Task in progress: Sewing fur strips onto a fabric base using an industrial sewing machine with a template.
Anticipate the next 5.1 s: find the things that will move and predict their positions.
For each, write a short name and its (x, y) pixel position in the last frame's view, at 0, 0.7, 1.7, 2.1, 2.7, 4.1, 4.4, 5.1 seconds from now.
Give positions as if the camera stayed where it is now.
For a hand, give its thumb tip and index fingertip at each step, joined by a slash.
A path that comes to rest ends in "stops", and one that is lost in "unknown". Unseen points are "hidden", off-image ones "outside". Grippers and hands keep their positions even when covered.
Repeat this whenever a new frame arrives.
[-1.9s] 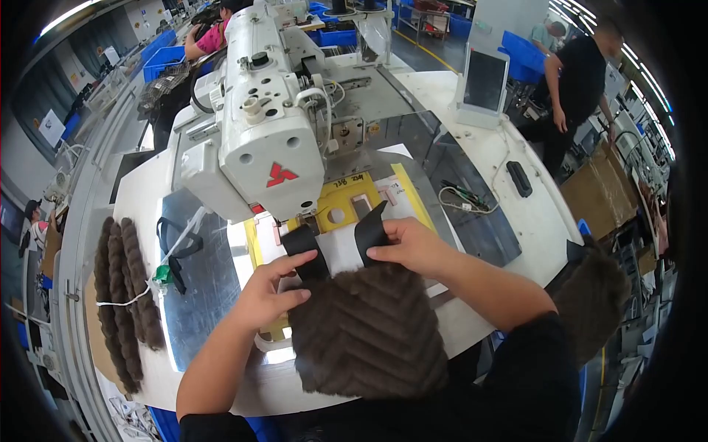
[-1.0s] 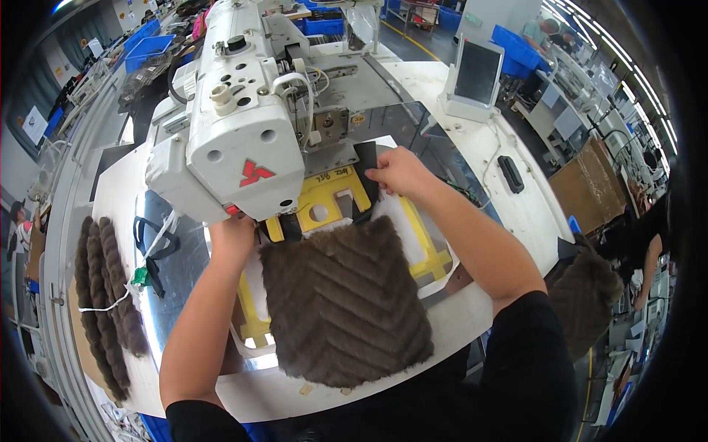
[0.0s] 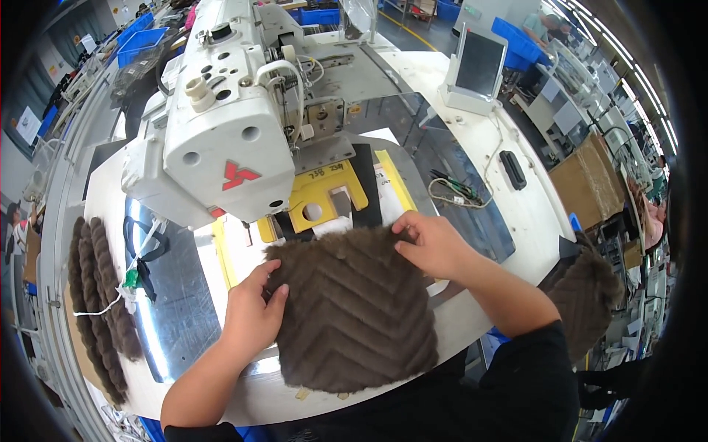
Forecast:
brown chevron fur panel: (353, 308) (341, 291) (329, 275) (332, 281) (340, 279) (337, 279) (334, 282) (341, 282)
left hand: (284, 291)/(276, 266) (270, 273)/(262, 251) (266, 258)/(260, 252) (270, 260)/(267, 258) (254, 264)/(253, 247) (259, 254)/(257, 239) (266, 251)/(264, 239) (105, 267)/(100, 269)
right hand: (399, 248)/(401, 233) (387, 231)/(383, 209) (385, 217)/(372, 186) (392, 215)/(381, 191) (376, 224)/(369, 196) (385, 215)/(374, 192) (389, 212)/(377, 187) (377, 207)/(364, 187)

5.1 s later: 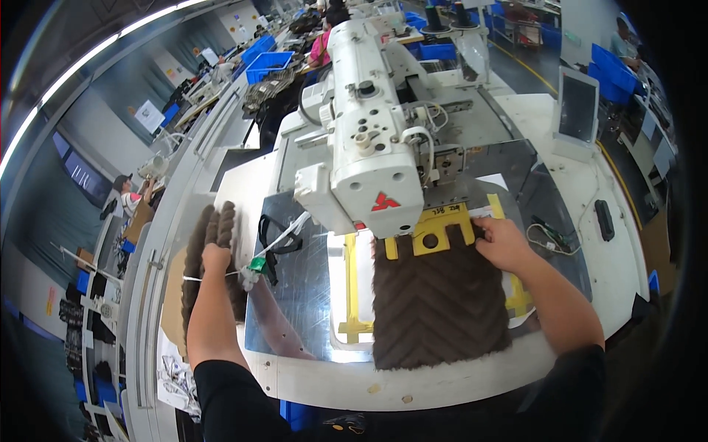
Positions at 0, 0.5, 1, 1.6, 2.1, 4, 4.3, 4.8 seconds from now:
brown chevron fur panel: (438, 301) (469, 273) stops
twisted brown fur strip: (225, 260) (185, 229) (394, 274) (471, 286) (479, 289) (521, 298) stops
small clear plastic scrap: hidden hidden (295, 220) (423, 289) (547, 175) (550, 170) stops
left hand: (224, 250)/(217, 251) (186, 206)/(180, 204) (299, 238)/(314, 220) (424, 307)/(421, 273) (431, 310)/(426, 274) (416, 325)/(427, 299) (419, 327)/(425, 312) (421, 329)/(423, 321)
right hand: (481, 243)/(473, 224) (467, 254)/(467, 222) (464, 278)/(466, 257) (430, 303)/(424, 274) (561, 170)/(567, 145) (421, 339)/(428, 332) (425, 345)/(425, 334) (431, 338)/(414, 332)

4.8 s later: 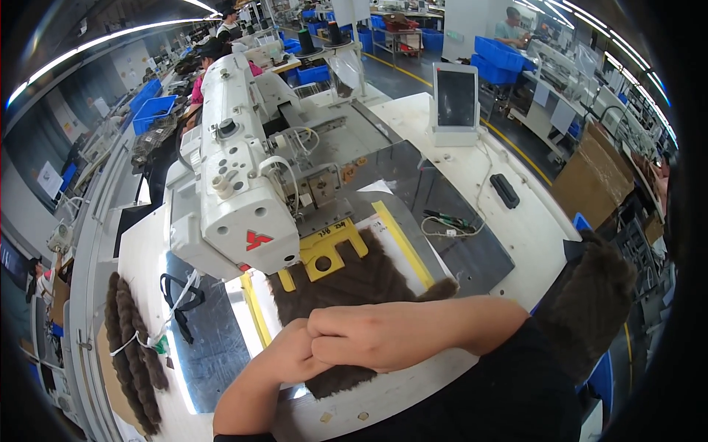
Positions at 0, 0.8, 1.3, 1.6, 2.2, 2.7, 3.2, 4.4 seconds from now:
left hand: (342, 350)/(341, 342) (337, 349)/(340, 340) (334, 354)/(339, 340) (332, 350)/(336, 337) (335, 343)/(338, 329) (315, 320)/(326, 307) (325, 328)/(337, 324) (328, 334)/(323, 313)
right hand: (351, 357)/(329, 357) (338, 362)/(330, 354) (337, 362)/(330, 353) (332, 359)/(326, 351) (338, 354)/(324, 346) (331, 344)/(322, 334) (337, 341)/(323, 335) (330, 341)/(322, 319)

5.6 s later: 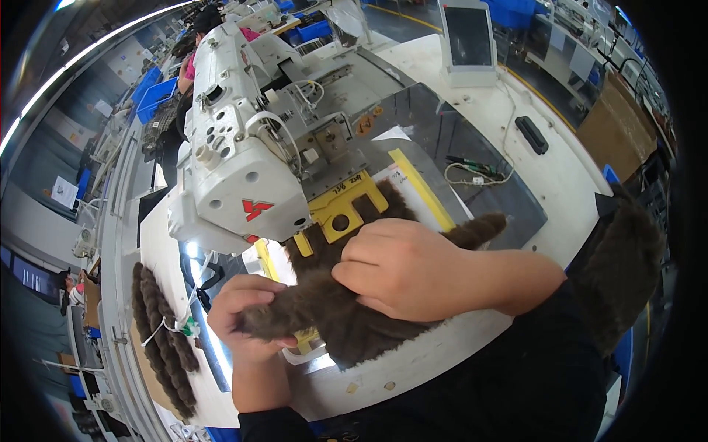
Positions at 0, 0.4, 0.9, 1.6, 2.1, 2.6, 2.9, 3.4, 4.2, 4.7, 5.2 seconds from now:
twisted brown fur strip: (365, 282) (369, 281) (389, 282) (388, 283) (383, 286) (376, 267) (367, 277) (397, 280) (382, 286) (385, 293) (387, 295)
left hand: (300, 341)/(263, 294) (320, 347)/(281, 307) (346, 341)/(312, 321) (351, 345)/(324, 313) (351, 335)/(338, 317) (347, 286)/(340, 270) (358, 294)/(348, 281) (370, 264)/(367, 243) (330, 278)/(329, 248) (319, 265)/(321, 243) (317, 264)/(320, 242)
right hand: (361, 294)/(355, 279) (379, 292)/(377, 288) (354, 328)/(358, 316) (360, 319)/(363, 311) (362, 313)/(348, 309) (349, 294)/(349, 275) (348, 305)/(347, 280) (351, 231)/(360, 227) (327, 230)/(316, 215) (325, 225)/(322, 211) (329, 223)/(330, 211)

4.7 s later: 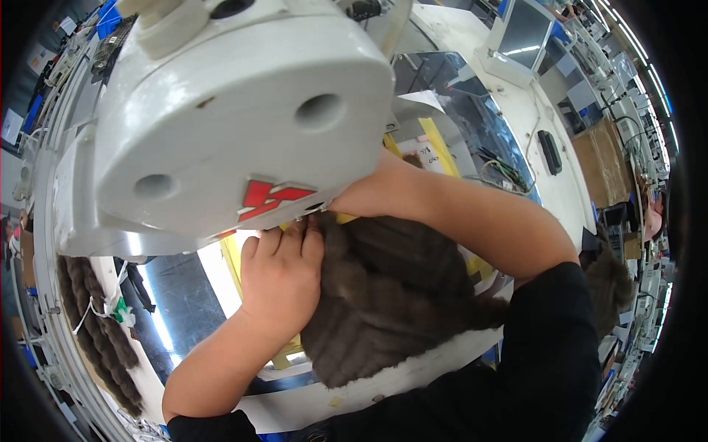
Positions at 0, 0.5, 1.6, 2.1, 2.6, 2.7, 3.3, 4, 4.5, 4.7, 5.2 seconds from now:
twisted brown fur strip: (389, 298) (391, 301) (387, 300) (383, 305) (377, 310) (379, 309) (386, 312) (394, 306) (388, 298) (385, 296) (370, 305)
left hand: (303, 251)/(310, 221) (301, 250)/(308, 218) (297, 261)/(304, 229) (296, 260)/(302, 230) (300, 255)/(306, 228) (301, 255)/(308, 227) (344, 317)/(350, 258) (355, 319)/(349, 255) (353, 303)/(343, 233) (351, 300)/(339, 230) (331, 304)/(319, 228)
right hand: (314, 194)/(311, 172) (320, 191)/(322, 175) (349, 230)/(323, 218) (348, 232)/(325, 218) (351, 228)/(336, 218) (352, 226)/(338, 217) (357, 223)/(334, 214) (357, 209)/(334, 207) (352, 183)/(336, 183) (346, 176)/(340, 175) (342, 180)/(333, 174)

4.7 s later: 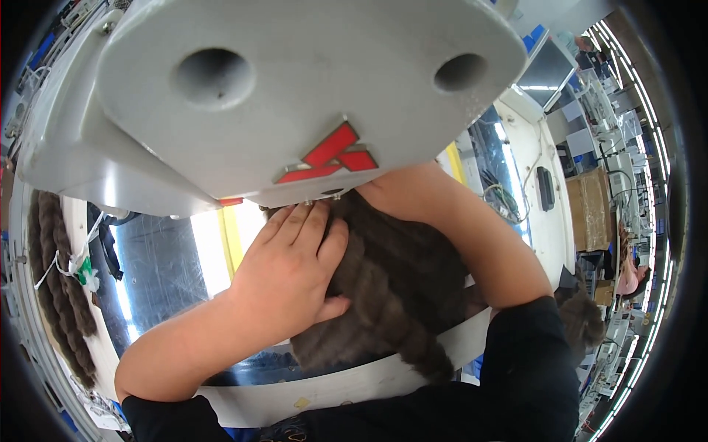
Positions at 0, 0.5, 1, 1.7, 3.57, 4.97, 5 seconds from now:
twisted brown fur strip: (374, 298) (358, 306) (347, 303) (346, 308) (336, 311) (223, 354) (223, 353)
left hand: (336, 298)/(339, 223) (314, 300)/(318, 217) (292, 285)/(291, 199) (292, 292)/(294, 205) (354, 386)/(379, 357) (216, 373)/(219, 351) (214, 372)/(221, 355)
right hand: (355, 169)/(347, 167) (349, 172)/(340, 164) (349, 225)/(322, 214) (350, 236)/(347, 234) (353, 233)/(326, 226) (331, 386)/(305, 374) (329, 390)/(305, 378)

